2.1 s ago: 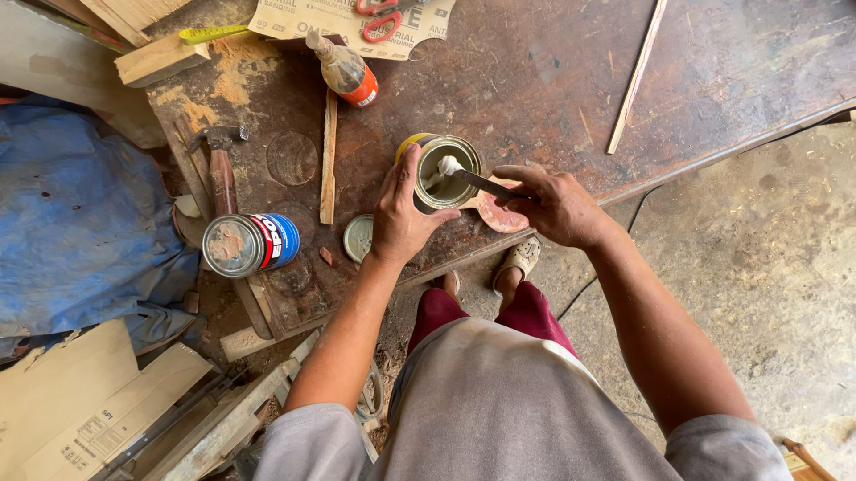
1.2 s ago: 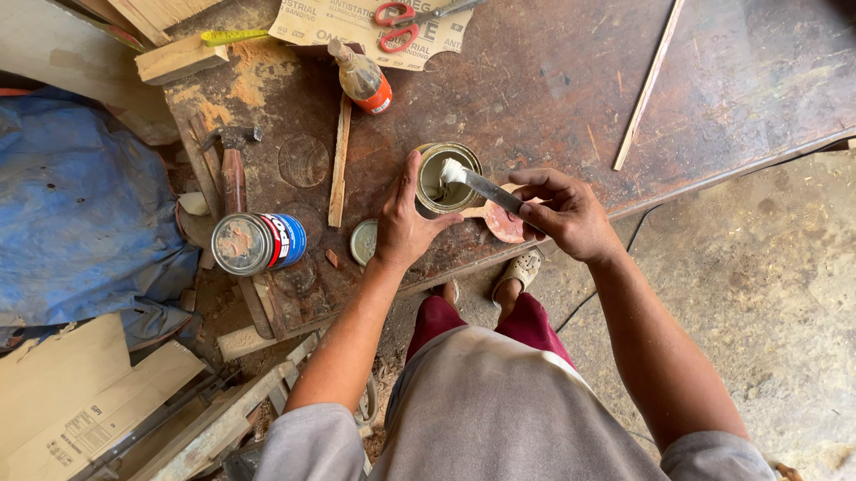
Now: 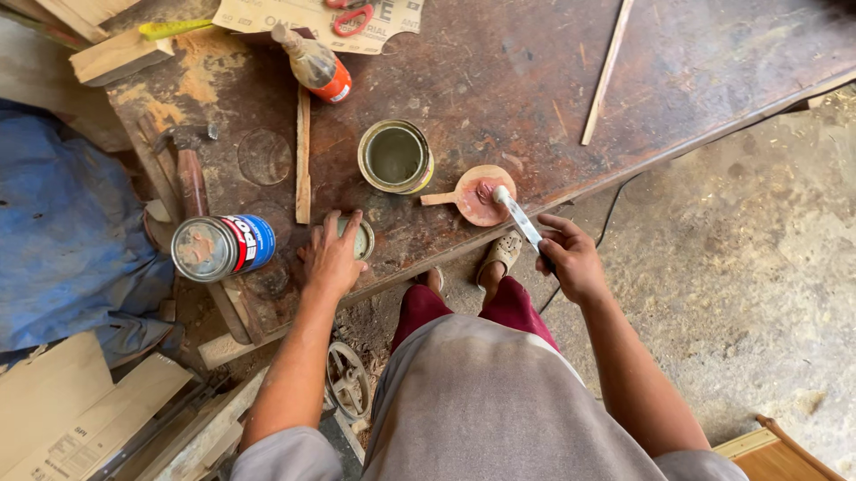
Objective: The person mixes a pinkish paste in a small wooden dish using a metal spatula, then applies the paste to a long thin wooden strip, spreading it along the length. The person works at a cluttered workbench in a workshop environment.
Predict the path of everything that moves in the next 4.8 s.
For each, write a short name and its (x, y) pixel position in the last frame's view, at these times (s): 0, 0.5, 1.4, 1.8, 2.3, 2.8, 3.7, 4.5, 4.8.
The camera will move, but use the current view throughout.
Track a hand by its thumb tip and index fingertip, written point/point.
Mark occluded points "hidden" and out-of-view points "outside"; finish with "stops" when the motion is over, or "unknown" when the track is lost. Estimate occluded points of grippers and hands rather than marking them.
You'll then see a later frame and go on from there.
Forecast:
yellow and black tin can: (397, 158) (398, 168) (259, 144) (230, 154) stops
round metal can lid: (358, 239) (391, 159) (239, 136) (204, 150) stops
metal spatula: (526, 226) (524, 217) (519, 221) (523, 214) (500, 218) (502, 215) (505, 214) (509, 199) (513, 193)
left hand: (368, 269)/(360, 209) (408, 192)/(366, 158) (283, 156)/(214, 101) (403, 199)/(404, 173) (455, 218)/(454, 204) stops
right hand: (543, 242)/(540, 217) (543, 242)/(531, 214) (529, 244)/(529, 217) (526, 237)/(526, 212) (510, 250)/(502, 220) (518, 240)/(507, 216) (530, 238)/(507, 219) (518, 229)/(504, 206) (522, 219)/(505, 192)

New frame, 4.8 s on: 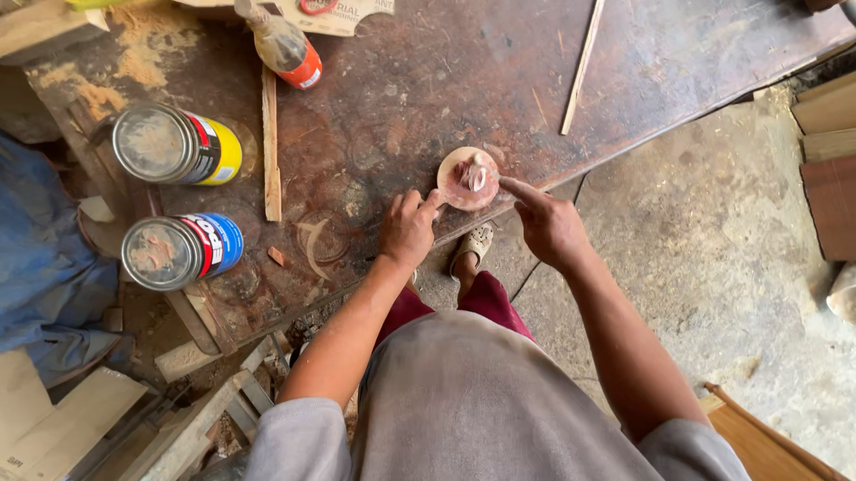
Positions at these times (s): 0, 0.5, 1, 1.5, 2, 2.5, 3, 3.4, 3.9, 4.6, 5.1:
metal spatula: (500, 186) (485, 209) (494, 188) (494, 204) (497, 185) (516, 171) (485, 204) (513, 176) (482, 206) (517, 199) (488, 203)
right hand: (509, 212)/(492, 185) (522, 228)/(482, 201) (507, 211)/(493, 184) (505, 214)/(483, 186) (522, 199)/(508, 185) (518, 203)/(509, 166) (525, 209)/(489, 183) (519, 209)/(499, 179) (516, 217)/(494, 191) stops

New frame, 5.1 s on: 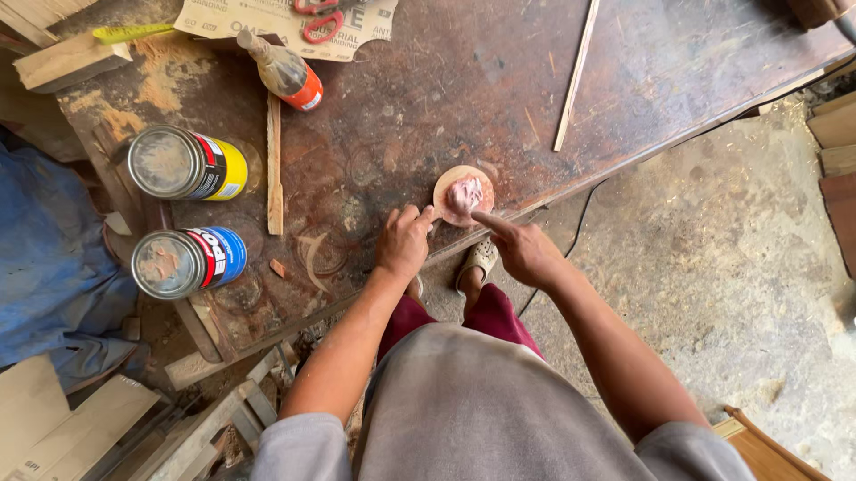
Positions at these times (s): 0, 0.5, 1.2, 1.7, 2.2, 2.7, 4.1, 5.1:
metal spatula: (477, 215) (508, 173) (477, 215) (511, 187) (502, 201) (475, 214) (513, 204) (485, 208)
right hand: (505, 226)/(487, 201) (512, 212)/(500, 179) (518, 225)/(487, 201) (521, 214)/(507, 189) (504, 225)/(489, 189) (526, 231)/(485, 205) (512, 215)/(499, 193) (527, 226)/(492, 203)

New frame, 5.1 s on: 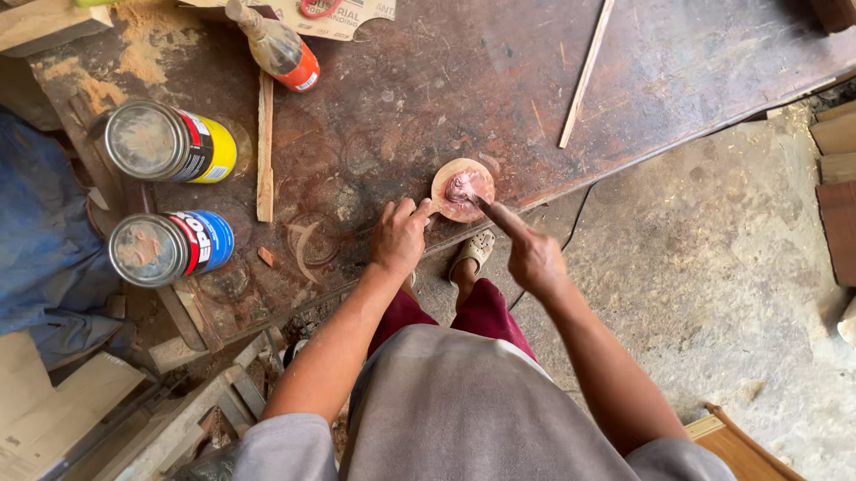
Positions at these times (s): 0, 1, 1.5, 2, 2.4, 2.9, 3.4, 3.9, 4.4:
metal spatula: (484, 206) (482, 200) (505, 175) (479, 218) (507, 193) (473, 213) (514, 190) (499, 204) (490, 221)
right hand: (527, 226)/(492, 201) (508, 211)/(494, 200) (510, 202)/(497, 181) (500, 223)/(486, 195) (521, 205)/(499, 189) (503, 217)/(482, 198) (513, 211)/(501, 186) (509, 210)/(488, 191) (507, 225)/(496, 199)

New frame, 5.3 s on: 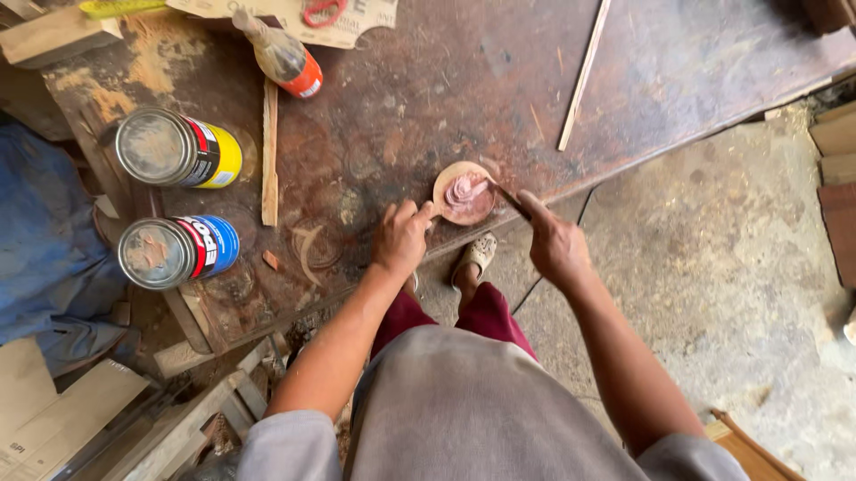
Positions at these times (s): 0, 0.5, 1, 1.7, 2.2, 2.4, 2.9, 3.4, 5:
metal spatula: (511, 199) (481, 217) (491, 217) (505, 177) (499, 203) (473, 218) (475, 228) (481, 210) (492, 218)
left hand: (424, 213)/(434, 202) (426, 214)/(431, 203) (425, 213)/(435, 204) (422, 215)/(429, 204) (423, 219)/(430, 206) (423, 219)/(432, 209) (425, 218)/(426, 208) (427, 221)/(427, 207) (438, 227)/(429, 212)
right hand: (537, 218)/(522, 187) (517, 235)/(486, 202) (514, 235)/(504, 201) (531, 207)/(500, 181) (520, 227)/(509, 196) (508, 238)/(481, 202) (502, 250)/(497, 213) (503, 231)/(494, 186) (508, 261)/(493, 224)

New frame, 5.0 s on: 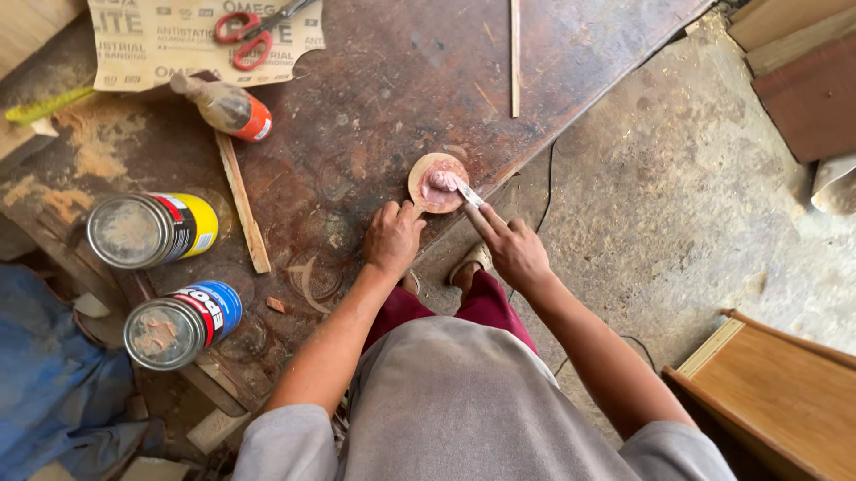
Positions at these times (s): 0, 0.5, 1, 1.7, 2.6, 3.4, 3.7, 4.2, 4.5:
metal spatula: (472, 198) (619, 235) (822, 447) outside outside outside outside outside outside
small round wooden dish with handle: (437, 183) (396, 176) (655, 252) outside outside outside stops
left hand: (424, 222)/(411, 211) (393, 198)/(389, 186) unknown
right hand: (498, 233)/(474, 203) (626, 284)/(637, 244) (802, 476)/(828, 459) outside outside outside outside outside outside

